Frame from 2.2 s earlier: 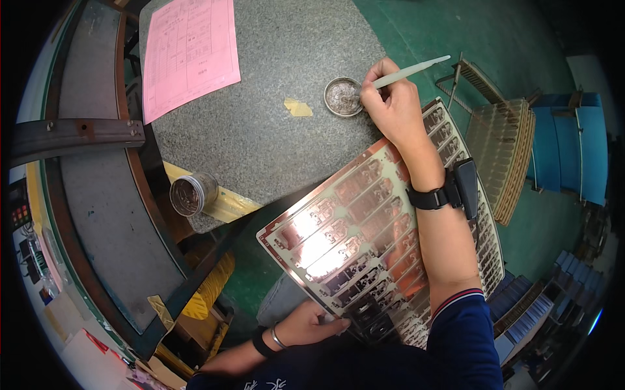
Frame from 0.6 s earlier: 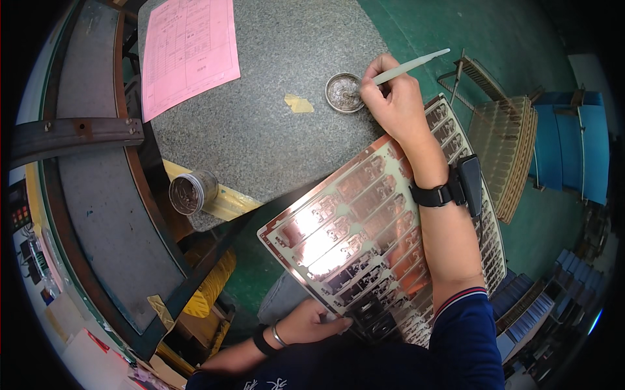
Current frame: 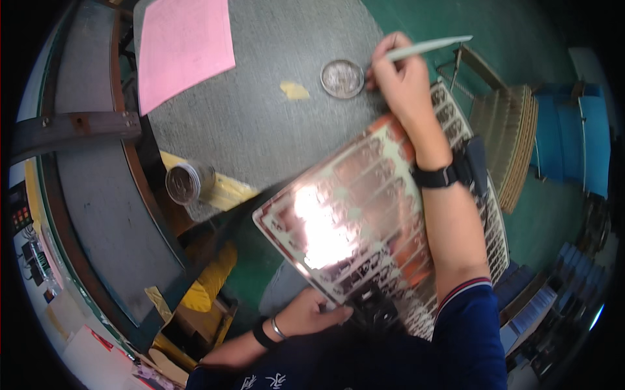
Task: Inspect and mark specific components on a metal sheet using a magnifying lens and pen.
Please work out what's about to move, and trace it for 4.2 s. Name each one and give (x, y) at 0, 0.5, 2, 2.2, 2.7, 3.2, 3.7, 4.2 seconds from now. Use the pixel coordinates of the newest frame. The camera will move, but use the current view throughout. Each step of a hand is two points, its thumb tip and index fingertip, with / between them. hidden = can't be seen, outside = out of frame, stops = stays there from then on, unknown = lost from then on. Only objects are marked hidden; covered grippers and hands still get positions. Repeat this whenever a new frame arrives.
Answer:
copper circuit panel: (398, 222) (409, 224) (409, 243) (424, 255) (417, 217) (440, 248) (433, 240) (433, 251)
pale green pen tool: (420, 48) (494, 249) (506, 293) outside (64, 313) hidden outside outside
black folding magnifier: (374, 307) (358, 301) (373, 289) (383, 280) (362, 242) (368, 240) (359, 211) (354, 244)
white plastic squeeze bottle: hidden hidden (60, 327) (60, 327) hidden hidden outside outside
crumpled white tissue: (326, 306) (320, 309) (337, 298) (347, 286) (341, 273) (334, 258) (327, 262) (319, 265)
left hand: (349, 310)/(346, 310) (332, 306)/(335, 288) (351, 297)/(359, 272) (357, 285)/(366, 264) (334, 260)/(334, 251) (343, 247)/(342, 244) (325, 234)/(338, 221) (329, 255)/(340, 249)
right hand: (372, 55)/(372, 58) (479, 248)/(467, 235) (499, 283)/(486, 256) outside/(119, 360) unknown

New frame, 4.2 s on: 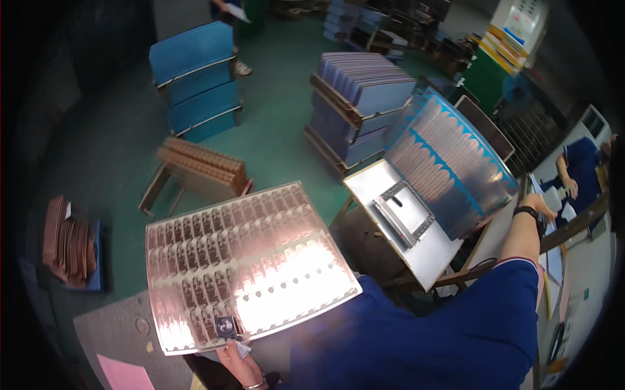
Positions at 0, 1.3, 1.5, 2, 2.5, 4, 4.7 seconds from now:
copper circuit panel: (244, 265) (200, 282) (202, 288) (204, 291) (203, 292) (207, 296) hidden
pale green pen tool: (535, 187) (209, 271) (214, 273) (218, 279) (220, 282) stops
black folding magnifier: (227, 327) (241, 326) (241, 325) (240, 323) (240, 324) (239, 325) hidden
right hand: (555, 215)/(551, 213) (210, 288)/(211, 286) (217, 294)/(214, 290) (223, 297)/(219, 293) (225, 303)/(220, 299) stops

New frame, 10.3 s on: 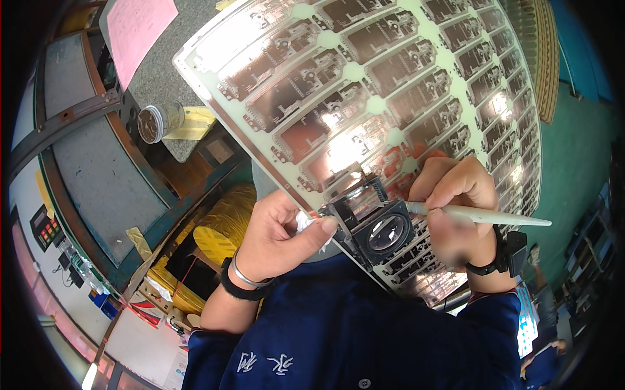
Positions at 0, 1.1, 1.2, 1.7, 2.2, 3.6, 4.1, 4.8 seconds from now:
copper circuit panel: (410, 119) (413, 118) (413, 118) (413, 119) (414, 120) (418, 120) (441, 109) (463, 132)
pale green pen tool: (469, 214) (471, 215) (471, 216) (472, 216) (471, 218) (475, 214) (504, 201) (414, 230)
black folding magnifier: (376, 222) (380, 222) (380, 222) (381, 223) (381, 223) (384, 220) (360, 208) (375, 219)
crumpled white tissue: (310, 226) (309, 225) (310, 225) (309, 226) (310, 227) (313, 224) (311, 215) (334, 193)
left hand: (329, 232)/(336, 198) (334, 227)/(334, 209) (333, 227)/(333, 210) (334, 227)/(332, 213) (333, 231)/(333, 215) (338, 224)/(335, 214) (332, 208)/(331, 194) (350, 186)/(362, 152)
right hand: (421, 211)/(433, 201) (423, 211)/(432, 201) (423, 211)/(432, 201) (424, 212)/(432, 201) (424, 212)/(433, 202) (426, 210)/(435, 199) (478, 192)/(464, 178) (367, 228)/(399, 202)

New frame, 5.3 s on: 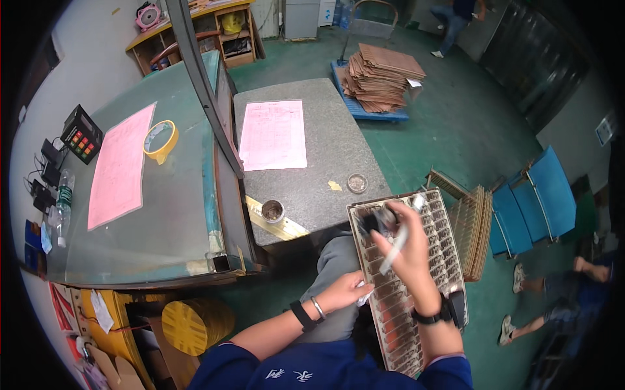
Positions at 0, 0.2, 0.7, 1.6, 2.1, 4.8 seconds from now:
copper circuit panel: (412, 283) (417, 269) (414, 262) (418, 263) (418, 260) (463, 266)
pale green pen tool: (399, 240) (325, 186) (289, 186) (474, 340) (450, 347) hidden
black folding magnifier: (378, 223) (316, 183) (309, 186) (298, 191) stops
crumpled white tissue: (363, 293) (366, 295) (360, 294) (349, 292) (349, 297) hidden
left hand: (373, 286)/(375, 286) (375, 291)/(376, 289) (360, 296)/(359, 279) (356, 283)/(363, 272) (356, 286)/(361, 272) (313, 248)/(326, 238)
right hand: (374, 236)/(392, 207) (314, 191)/(323, 167) (292, 184)/(297, 173) (480, 328)/(484, 325) (457, 330)/(449, 324) (539, 300)/(538, 268)

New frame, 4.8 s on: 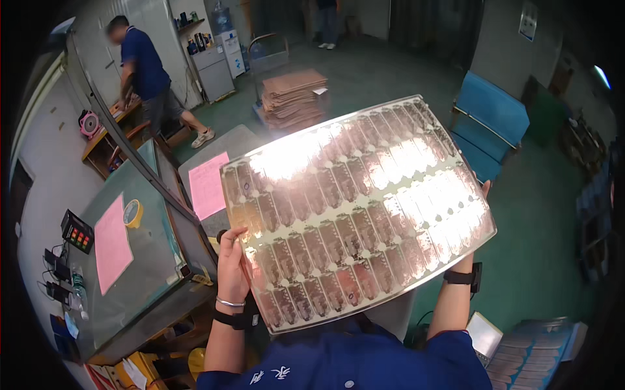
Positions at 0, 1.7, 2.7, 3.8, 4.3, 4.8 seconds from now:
copper circuit panel: (356, 205) (340, 219) (346, 223) (374, 244) (354, 236) (347, 236)
pale green pen tool: hidden hidden hidden (467, 285) (403, 181) (351, 193)
left hand: (238, 241)/(243, 231) (265, 258)/(275, 257) (271, 262)/(282, 263) (279, 264)/(285, 269) (282, 260)/(287, 267) (263, 241)/(251, 226)

